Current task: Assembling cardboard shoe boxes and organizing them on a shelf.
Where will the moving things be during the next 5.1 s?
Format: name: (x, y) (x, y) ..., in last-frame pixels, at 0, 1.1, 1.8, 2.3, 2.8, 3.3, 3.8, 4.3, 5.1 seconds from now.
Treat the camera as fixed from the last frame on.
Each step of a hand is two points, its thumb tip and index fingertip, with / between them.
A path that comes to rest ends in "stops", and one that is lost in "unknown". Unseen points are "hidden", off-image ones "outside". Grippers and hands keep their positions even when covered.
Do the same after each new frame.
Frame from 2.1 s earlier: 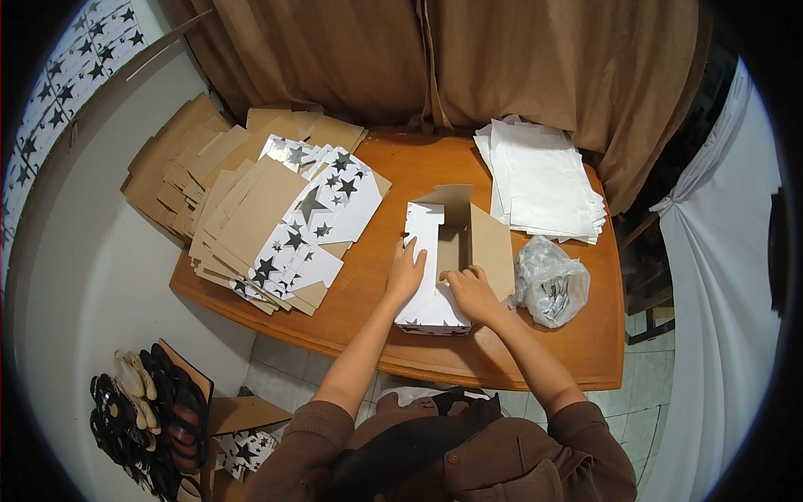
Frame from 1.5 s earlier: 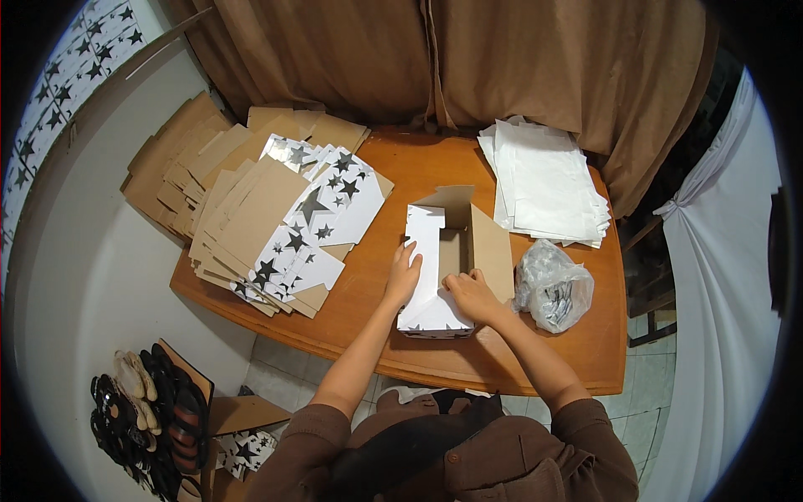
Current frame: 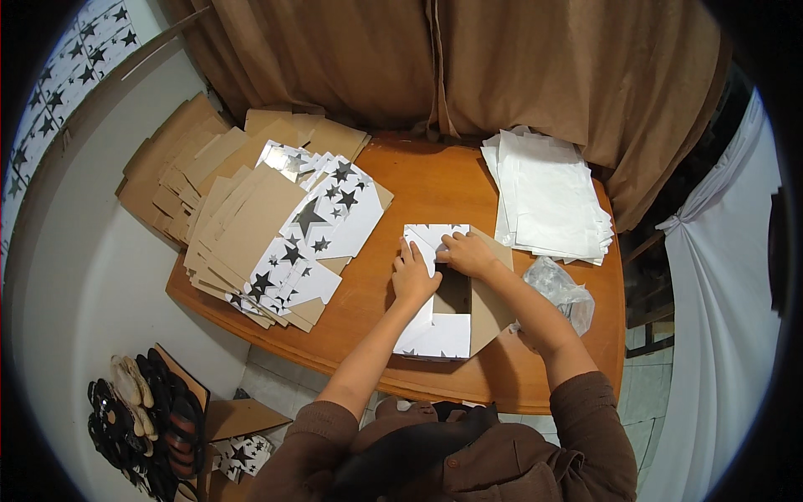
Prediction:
star-patterned cardboard shoe box: (439, 291) (449, 292) (443, 297) (438, 290) (437, 285) (438, 285) (438, 284) (435, 284) (435, 246)
left hand: (435, 276)/(409, 243) (449, 281)/(419, 248) (436, 286)/(438, 251) (395, 281)/(406, 276) (425, 324)/(419, 299) (428, 324)/(419, 300) (427, 323)/(418, 298) (375, 276)/(371, 280) (374, 279)/(359, 259)
right hand: (450, 264)/(443, 259) (442, 261)/(438, 252) (505, 290)/(492, 280) (490, 297)/(495, 275) (474, 300)/(468, 278) (466, 309)/(464, 284) (467, 308)/(464, 283) (492, 255)/(493, 250) (493, 277)/(505, 253)

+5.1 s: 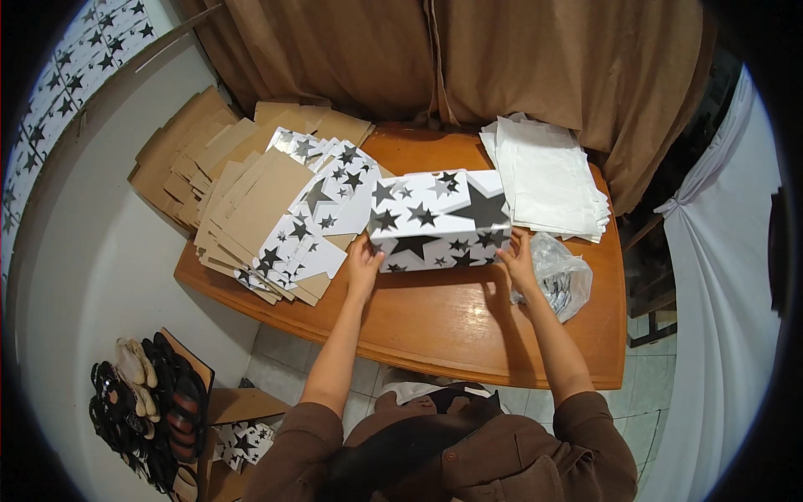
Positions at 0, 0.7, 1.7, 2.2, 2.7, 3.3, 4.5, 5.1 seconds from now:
star-patterned cardboard shoe box: (439, 221) (443, 240) (424, 262) (421, 304) (429, 295) (434, 273) (440, 281) (441, 277)
left hand: (382, 252)/(367, 235) (390, 267)/(375, 250) (445, 323)/(427, 274) (414, 345)/(403, 303) (374, 293)/(383, 281) (386, 243)/(369, 225) (395, 247)/(397, 253) (377, 267)/(379, 257)
right hand: (495, 251)/(507, 229) (514, 234)/(518, 221) (476, 273)/(478, 264) (390, 339)/(395, 315) (488, 291)/(491, 274) (497, 257)/(497, 232) (418, 334)/(402, 311) (419, 307)/(409, 292)

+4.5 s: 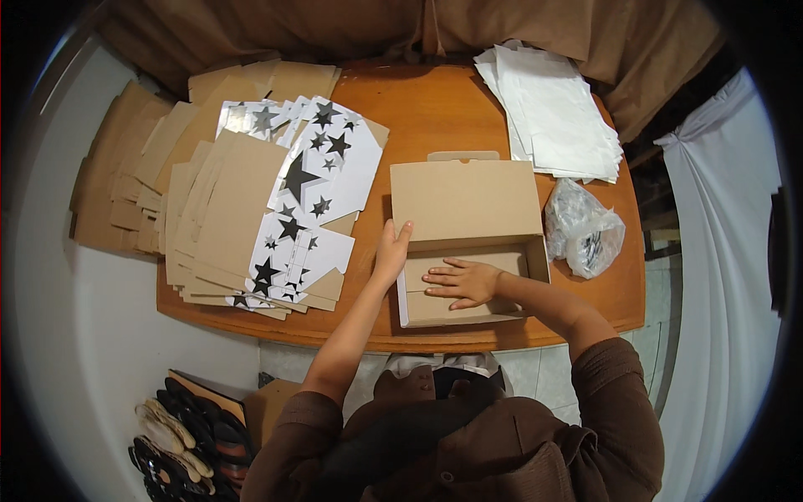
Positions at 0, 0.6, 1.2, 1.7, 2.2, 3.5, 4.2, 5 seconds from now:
star-patterned cardboard shoe box: (467, 248) (472, 249) (472, 243) (471, 244) (469, 244) (471, 250) (479, 259) (473, 247)
left hand: (409, 220)/(409, 225) (396, 252)/(392, 236) (408, 281)/(396, 258) (413, 283)/(398, 265) (399, 281)/(394, 281) (378, 278)/(380, 266) (404, 325)/(405, 308) (413, 317)/(418, 306)
right hand: (451, 309)/(429, 287) (451, 284)/(438, 272) (414, 249)/(405, 239) (411, 246)/(408, 243) (405, 244)/(399, 242) (520, 287)/(514, 283) (541, 332)/(537, 322) (559, 290)/(553, 282)

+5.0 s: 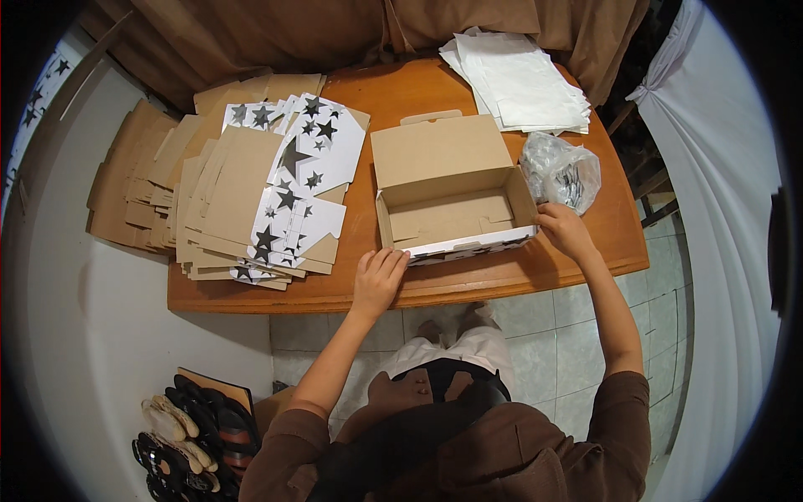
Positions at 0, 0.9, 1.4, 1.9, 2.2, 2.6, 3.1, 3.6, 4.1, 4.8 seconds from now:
left hand: (402, 269)/(405, 255) (395, 267)/(400, 254) (369, 242)/(369, 235) (414, 256)/(402, 252) (418, 259)/(412, 283) (409, 264)/(410, 281) (406, 263)/(404, 279) (406, 256)/(396, 271) (543, 238)/(535, 222) (530, 229)/(520, 230)
right hand: (544, 227)/(535, 219) (531, 239)/(527, 234) (436, 195)/(427, 191) (395, 200)/(392, 204) (394, 205)/(394, 206) (397, 218)/(398, 214) (396, 209)/(397, 208) (453, 178)/(434, 177) (543, 194)/(525, 189) (512, 189)/(511, 188)

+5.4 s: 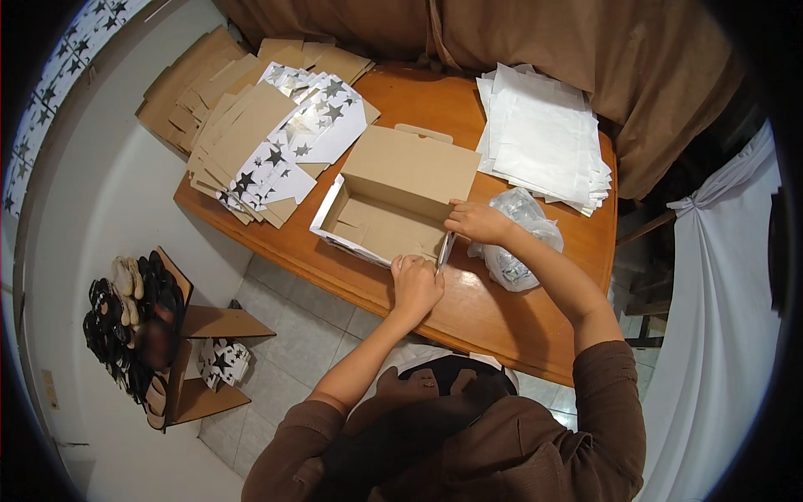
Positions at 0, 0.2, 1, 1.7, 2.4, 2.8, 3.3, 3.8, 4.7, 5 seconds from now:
white tissue paper sheet: (543, 133) (543, 133) (543, 133) (537, 131) (539, 131) (495, 85) (418, 164) (386, 213) (377, 209) (393, 216)
left hand: (441, 274)/(432, 275) (449, 265)/(433, 255) (510, 182)/(512, 175) (508, 182)/(512, 170) (496, 117)/(500, 115) (424, 87)/(431, 94) (342, 167)/(347, 174) (322, 208)/(313, 216) (371, 216)/(377, 195) (382, 246)/(405, 204)
right hand: (456, 228)/(457, 226) (461, 235)/(447, 226) (531, 194)/(534, 171) (534, 198)/(535, 179) (570, 162)/(582, 148) (557, 139)/(562, 145) (493, 184)/(492, 186) (462, 248)/(471, 249) (412, 220)/(406, 204) (394, 244)/(401, 210)

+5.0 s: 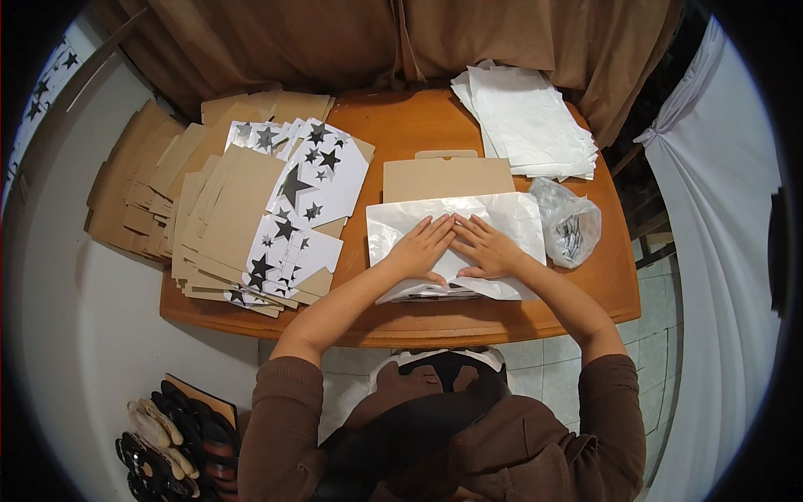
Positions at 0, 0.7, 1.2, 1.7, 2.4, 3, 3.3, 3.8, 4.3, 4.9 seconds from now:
star-patterned cardboard shoe box: (448, 186) (448, 186) (448, 186) (448, 186) (448, 186) (448, 186) (448, 186) (448, 186) (448, 186) (451, 229)
white tissue paper sheet: (454, 247) (451, 257) (451, 265) (450, 262) (451, 260) stops
small silica gel packet: hidden hidden hidden hidden hidden hidden (557, 240) (526, 237) (416, 251) (409, 263)
left hand: (442, 280)/(450, 231) (424, 288)/(447, 246) (408, 290)/(428, 248) (398, 278)/(409, 254) (415, 271)/(414, 255) (548, 256)/(545, 246) (546, 258)/(541, 248) (522, 249)/(516, 239) (415, 260)/(409, 252) (387, 226)/(382, 213)
right hand: (459, 274)/(450, 238) (454, 287)/(443, 258) (497, 278)/(466, 249) (515, 282)/(488, 244) (475, 244)/(475, 244) (557, 239)/(559, 233) (554, 247)/(553, 240) (526, 236)/(520, 227) (419, 250)/(412, 249) (514, 185)/(520, 166)

